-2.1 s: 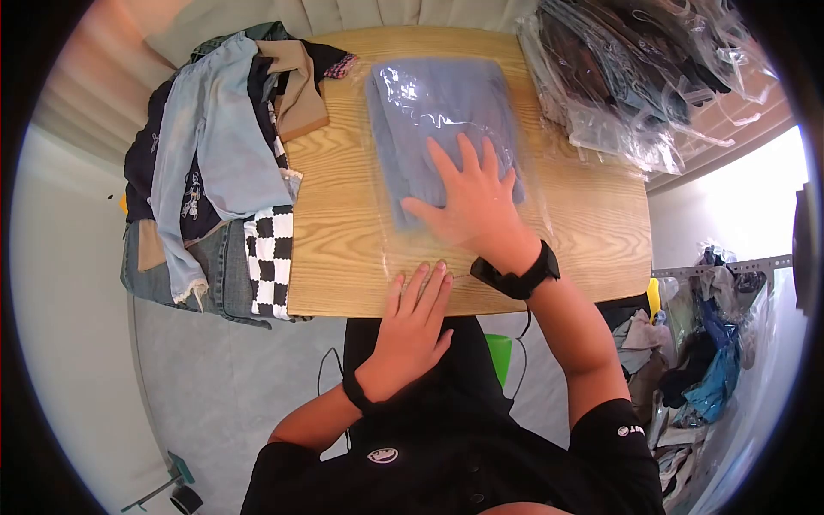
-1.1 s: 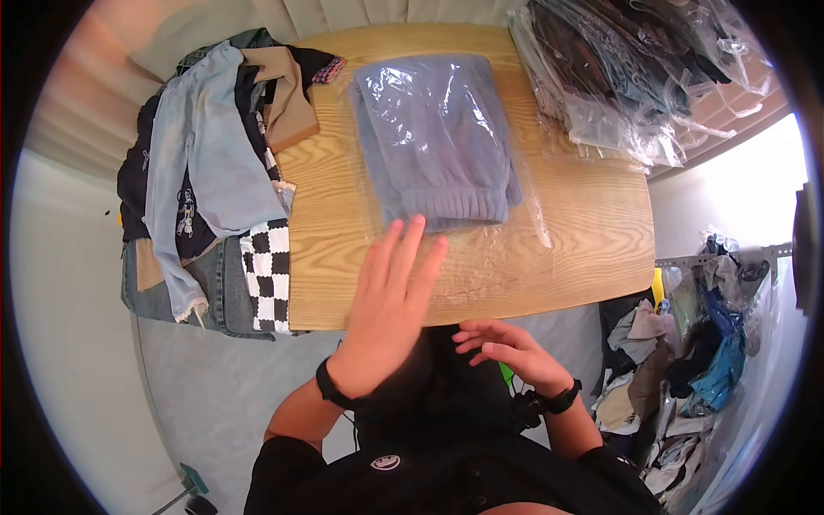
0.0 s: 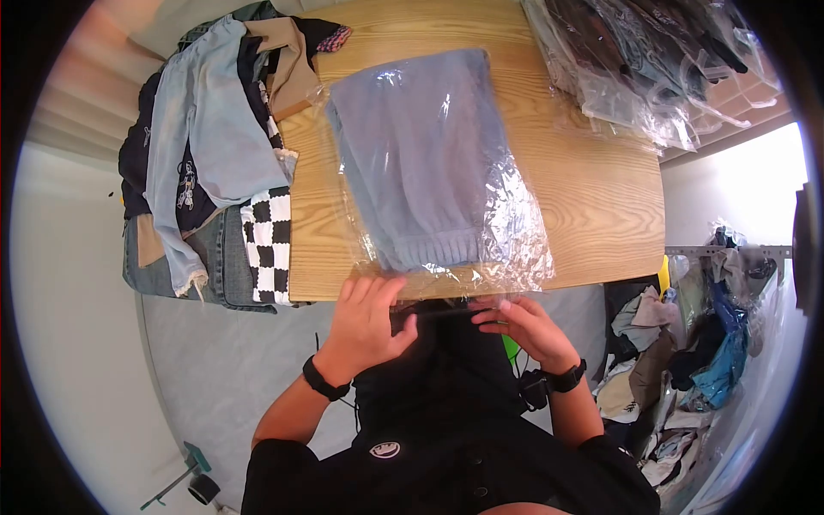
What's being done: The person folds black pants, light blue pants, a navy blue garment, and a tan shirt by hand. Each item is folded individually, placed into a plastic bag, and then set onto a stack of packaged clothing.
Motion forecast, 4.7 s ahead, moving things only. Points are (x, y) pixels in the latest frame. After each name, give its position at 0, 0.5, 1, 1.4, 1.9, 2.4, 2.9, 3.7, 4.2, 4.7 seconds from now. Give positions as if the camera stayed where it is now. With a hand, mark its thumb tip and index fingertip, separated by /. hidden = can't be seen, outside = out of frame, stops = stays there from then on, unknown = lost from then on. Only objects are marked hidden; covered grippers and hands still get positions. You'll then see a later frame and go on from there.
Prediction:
folded blue pants in a clear plastic bag: (425, 165) (425, 166) (426, 167) (425, 167) (430, 175) (436, 167) (441, 163) stops
left hand: (411, 313)/(407, 272) (411, 311)/(427, 270) (407, 306)/(430, 274) (412, 300)/(423, 283) (422, 298)/(421, 298) (419, 276)/(420, 282) stops
right hand: (506, 300)/(484, 299) (511, 304)/(493, 311) (541, 261)/(499, 262) (530, 253)/(498, 245) (507, 268)/(472, 253) (491, 273)/(466, 242) (488, 278)/(468, 238) (500, 285)/(465, 236) stops

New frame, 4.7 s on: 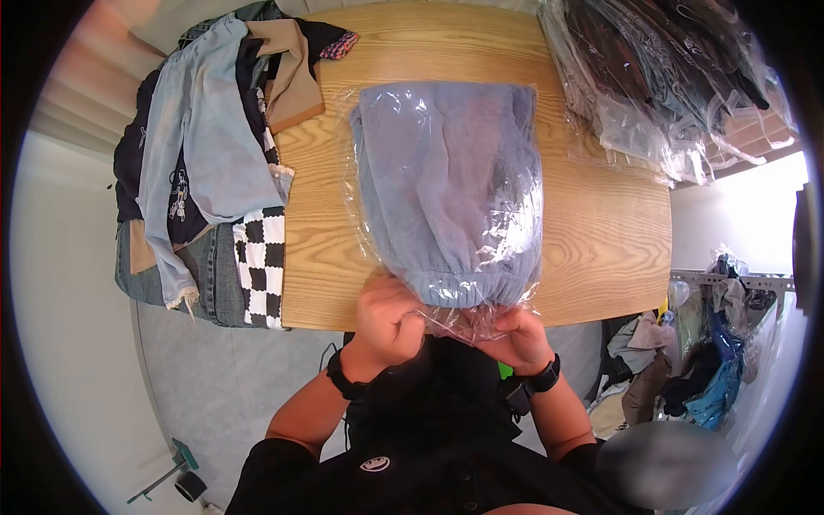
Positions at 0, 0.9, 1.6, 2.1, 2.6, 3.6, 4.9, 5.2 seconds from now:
left hand: (417, 313)/(413, 316) (434, 361)/(437, 328) unknown

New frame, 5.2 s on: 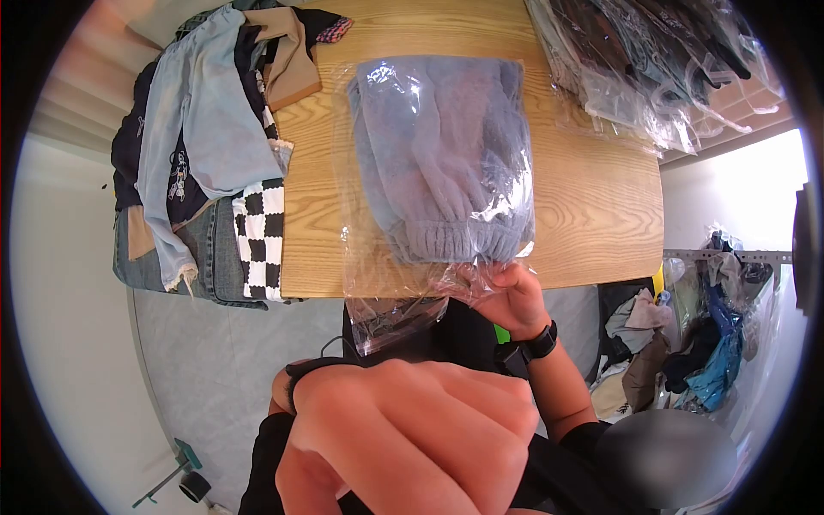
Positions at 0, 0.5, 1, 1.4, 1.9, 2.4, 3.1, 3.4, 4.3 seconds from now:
left hand: outside outside outside/(439, 510) outside outside outside outside stops
right hand: (503, 280)/(471, 235) (500, 280)/(471, 233) (502, 279)/(468, 235) (502, 278)/(472, 237) (500, 277)/(472, 241) (500, 281)/(482, 243) (502, 280)/(482, 251) (501, 280)/(471, 232) (502, 280)/(475, 235)

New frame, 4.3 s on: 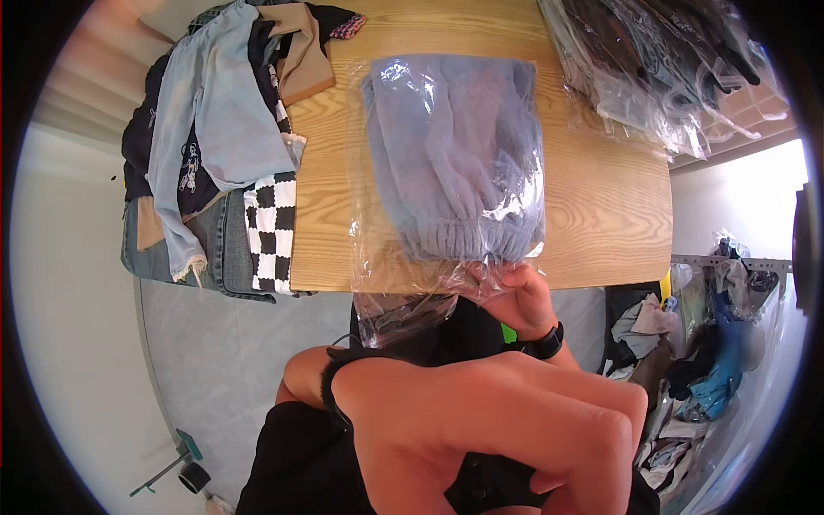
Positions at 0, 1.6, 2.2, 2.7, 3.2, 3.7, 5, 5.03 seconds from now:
left hand: outside (393, 206)/(391, 202) (393, 205)/(387, 198) (390, 205)/(385, 199) (385, 203)/(382, 201) (385, 202)/(382, 200) (299, 176)/(283, 147) (296, 171)/(280, 145)

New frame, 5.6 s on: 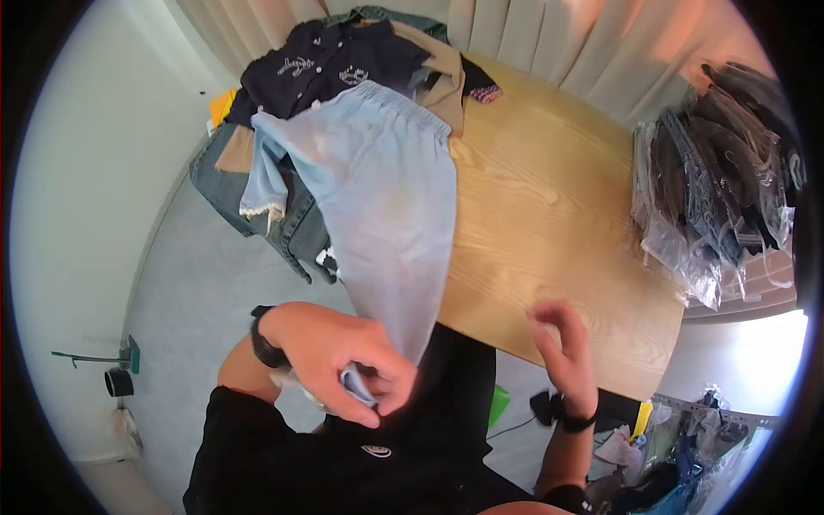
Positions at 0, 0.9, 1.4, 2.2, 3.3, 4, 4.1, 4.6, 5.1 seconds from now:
light blue pants with lace cuffs: (380, 193) (370, 170) (488, 266) (537, 266) (521, 277) (532, 263) (533, 254) (534, 249) (542, 266)
left hand: (375, 418)/(382, 409) (260, 191)/(250, 190) (338, 171)/(335, 172) (388, 209)/(392, 185) (342, 281)/(359, 275) (428, 132)/(426, 134) (432, 138)/(430, 139) (431, 139)/(417, 125) (416, 219)/(420, 181)
right hand: (540, 331)/(543, 314) (442, 118)/(453, 110) (651, 287)/(652, 269) (645, 351)/(664, 329) (631, 393)/(638, 391) (666, 329)/(672, 321) (659, 326)/(667, 319) (667, 315)/(671, 318) (676, 353)/(673, 351)

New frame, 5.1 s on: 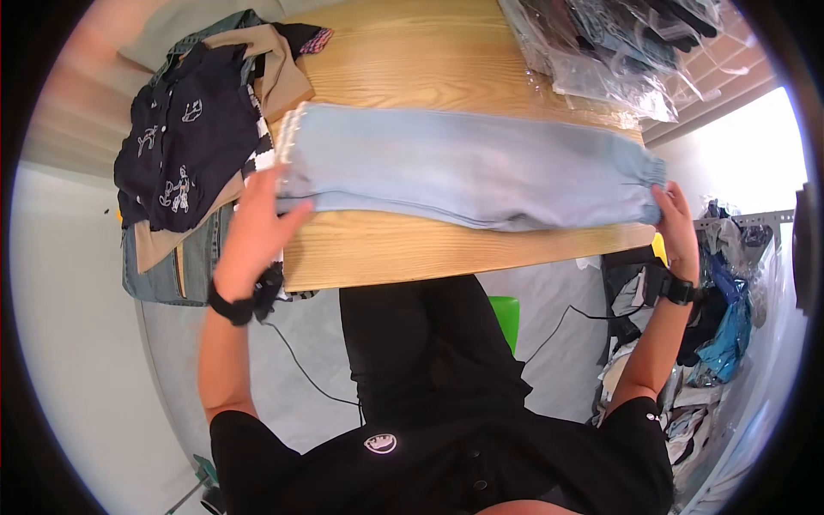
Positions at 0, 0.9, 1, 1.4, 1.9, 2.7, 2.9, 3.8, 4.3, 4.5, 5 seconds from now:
light blue pants with lace cuffs: (470, 167) (454, 189) (454, 188) (442, 191) (442, 191) (453, 188) (455, 187) (465, 190) (494, 201) (498, 194) (483, 209)
clear plastic bag: hidden hidden hidden hidden hidden (778, 287) (780, 289) (782, 306) (314, 154) (357, 99) (403, 90)
left hand: (305, 205)/(287, 169) (369, 244)/(341, 199) (372, 248)/(353, 200) (395, 280)/(395, 245) (415, 262)/(408, 244) (436, 240)/(425, 202) (453, 245)/(443, 183) (458, 253)/(450, 197) (455, 283)/(443, 225) (428, 290)/(440, 256) (411, 286)/(444, 256)
right hand: (658, 186)/(654, 185) (441, 216)/(437, 167) (513, 215)/(518, 178) (762, 277)/(771, 270) (780, 298)/(785, 296) (785, 310)/(789, 307) (782, 312)/(785, 310) (750, 352)/(755, 352) (494, 326)/(500, 324) (427, 248)/(424, 239) (522, 299)/(522, 297)

